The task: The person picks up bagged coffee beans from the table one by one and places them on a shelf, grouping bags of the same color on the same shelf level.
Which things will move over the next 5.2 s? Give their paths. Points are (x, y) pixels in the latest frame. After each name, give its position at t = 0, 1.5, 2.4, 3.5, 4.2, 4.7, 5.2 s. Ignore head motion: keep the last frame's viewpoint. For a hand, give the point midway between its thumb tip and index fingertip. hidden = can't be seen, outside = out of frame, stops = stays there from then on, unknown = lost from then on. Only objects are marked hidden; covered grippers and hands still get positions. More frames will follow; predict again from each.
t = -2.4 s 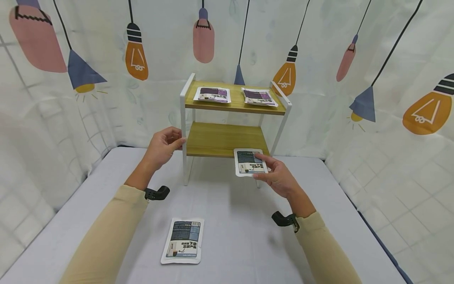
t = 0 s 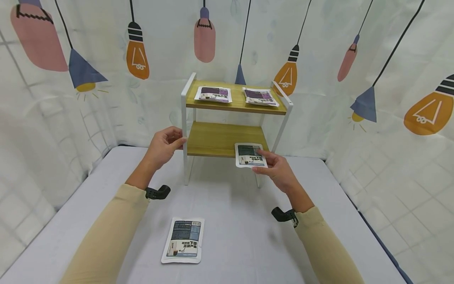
white and blue coffee bag: (250, 155) (250, 151) (249, 149) (248, 145) stops

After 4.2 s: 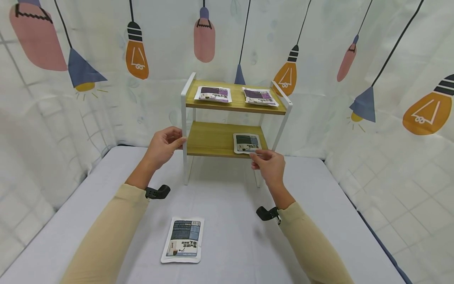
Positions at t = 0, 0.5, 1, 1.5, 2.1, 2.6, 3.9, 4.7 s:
right hand: (245, 153) (245, 153) (243, 157) (238, 167) (226, 187) (208, 212) (183, 235) (180, 235)

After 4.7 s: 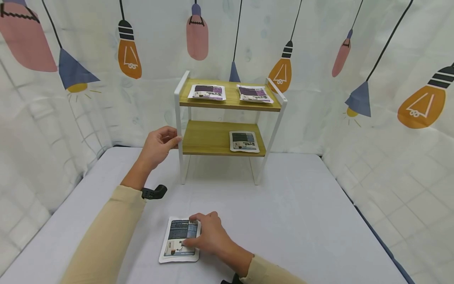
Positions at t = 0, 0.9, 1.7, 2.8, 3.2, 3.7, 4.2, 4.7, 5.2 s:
white and blue coffee bag: (181, 239) (182, 240) (184, 237) (189, 235) (188, 235) (189, 234) (188, 234) (188, 230) (189, 225)
right hand: (177, 235) (176, 235) (177, 236) (180, 235) (180, 236) (181, 235) (181, 234) (181, 230) (182, 225)

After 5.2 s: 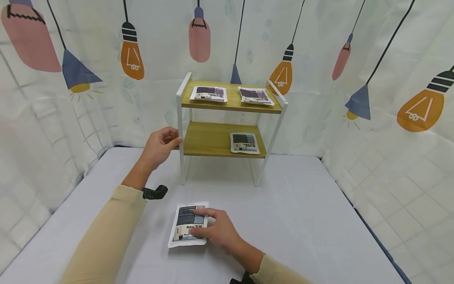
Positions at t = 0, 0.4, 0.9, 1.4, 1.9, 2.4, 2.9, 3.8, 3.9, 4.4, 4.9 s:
white and blue coffee bag: (189, 225) (191, 219) (193, 209) (194, 201) (197, 194) (200, 185) (202, 178) (203, 167) (203, 165) (204, 161) (204, 159)
right hand: (183, 225) (184, 219) (187, 209) (189, 200) (191, 193) (195, 184) (197, 177) (198, 165) (198, 164) stops

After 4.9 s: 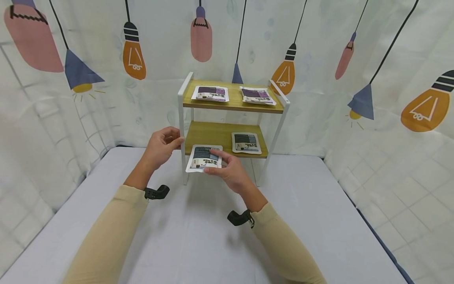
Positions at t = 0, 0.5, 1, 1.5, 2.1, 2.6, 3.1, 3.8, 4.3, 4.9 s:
white and blue coffee bag: (205, 159) (205, 158) (205, 155) (205, 153) (204, 151) (205, 148) (205, 147) (205, 144) stops
right hand: (199, 161) (199, 161) (200, 160) (200, 158) (200, 156) (200, 155) (200, 154) (200, 151) stops

